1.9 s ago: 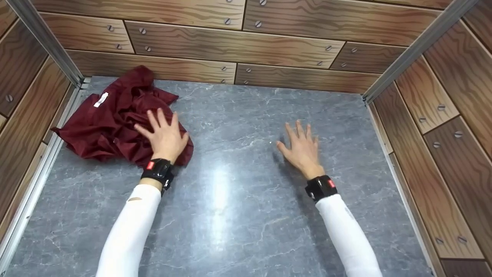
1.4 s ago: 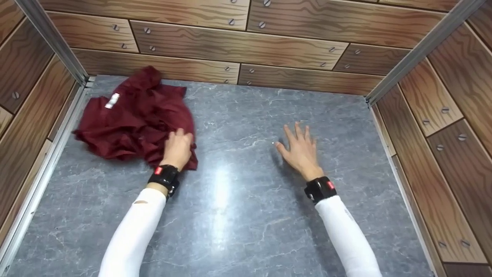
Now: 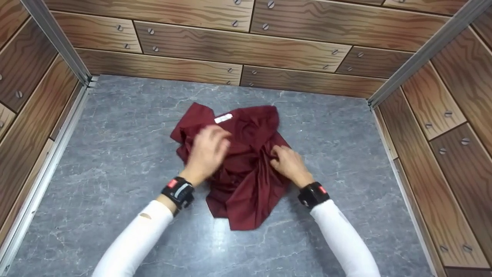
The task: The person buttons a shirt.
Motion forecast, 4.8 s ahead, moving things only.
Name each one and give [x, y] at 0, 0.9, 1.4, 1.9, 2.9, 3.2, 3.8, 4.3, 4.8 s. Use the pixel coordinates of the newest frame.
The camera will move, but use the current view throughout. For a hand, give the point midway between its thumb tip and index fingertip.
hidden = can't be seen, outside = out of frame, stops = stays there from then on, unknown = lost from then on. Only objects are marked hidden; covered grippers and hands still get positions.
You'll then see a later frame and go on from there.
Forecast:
maroon short-sleeved button-up shirt: [237, 162] [239, 165] [240, 165] [242, 167] [246, 172] [247, 164] [243, 169] [242, 169] [242, 157]
left hand: [236, 142] [210, 138] [225, 138] [226, 138] [228, 136] [233, 119] [214, 125] [198, 132] [173, 123]
right hand: [280, 162] [288, 146] [280, 152] [296, 137] [288, 133] [291, 126] [286, 135] [295, 138] [331, 136]

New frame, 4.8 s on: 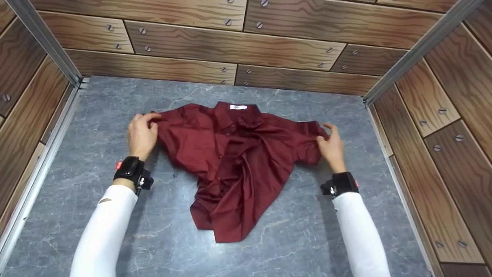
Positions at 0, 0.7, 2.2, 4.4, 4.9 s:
maroon short-sleeved button-up shirt: [238, 158] [238, 160] [242, 140] [240, 151] [240, 158]
left hand: [167, 124] [209, 146] [231, 138] [229, 169] [221, 153]
right hand: [327, 135] [289, 144] [279, 130] [271, 176] [278, 148]

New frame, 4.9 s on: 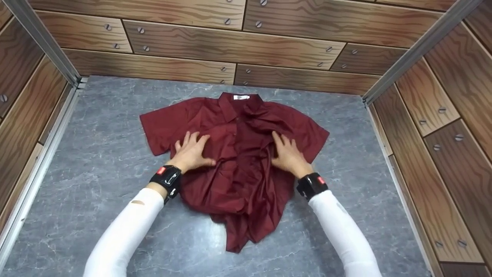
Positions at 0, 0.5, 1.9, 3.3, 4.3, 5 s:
maroon short-sleeved button-up shirt: [240, 158] [238, 166] [239, 162] [241, 172] stops
left hand: [220, 153] [209, 170] [212, 139] [245, 131] [242, 122] [244, 131]
right hand: [278, 148] [278, 161] [288, 135] [257, 127] [263, 122] [261, 124]

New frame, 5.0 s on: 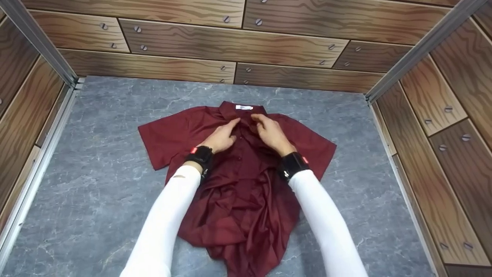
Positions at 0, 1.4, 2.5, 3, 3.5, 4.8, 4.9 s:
maroon short-sleeved button-up shirt: [241, 174] [242, 161] [244, 161] [244, 160] [243, 160] [244, 153] [244, 153]
left hand: [245, 131] [210, 138] [234, 162] [245, 154] [250, 153] [251, 156] [250, 159]
right hand: [262, 125] [296, 133] [283, 152] [259, 155] [249, 166] [283, 141] [282, 142]

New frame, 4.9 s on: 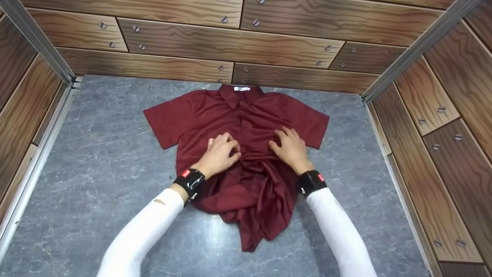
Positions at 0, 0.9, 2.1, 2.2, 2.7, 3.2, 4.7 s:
maroon short-sleeved button-up shirt: [241, 152] [242, 152] [241, 155] [240, 155] [241, 146] [241, 133] [240, 154]
left hand: [248, 158] [246, 168] [194, 162] [192, 166] [193, 138] [195, 121] [204, 186]
right hand: [278, 141] [262, 165] [301, 163] [301, 168] [308, 144] [307, 128] [300, 178]

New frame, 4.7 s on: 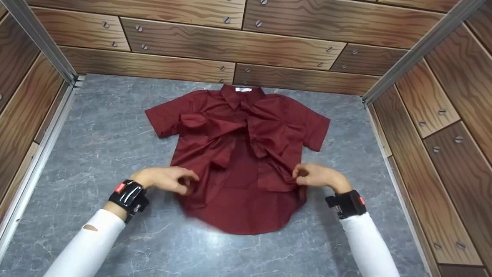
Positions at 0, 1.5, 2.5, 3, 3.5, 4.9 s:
maroon short-sleeved button-up shirt: [241, 154] [244, 138] [244, 143] [245, 144] stops
left hand: [205, 186] [239, 153] [257, 190] [256, 190] [254, 171] [199, 149]
right hand: [301, 179] [279, 152] [281, 153] [272, 179] [267, 191] [309, 148]

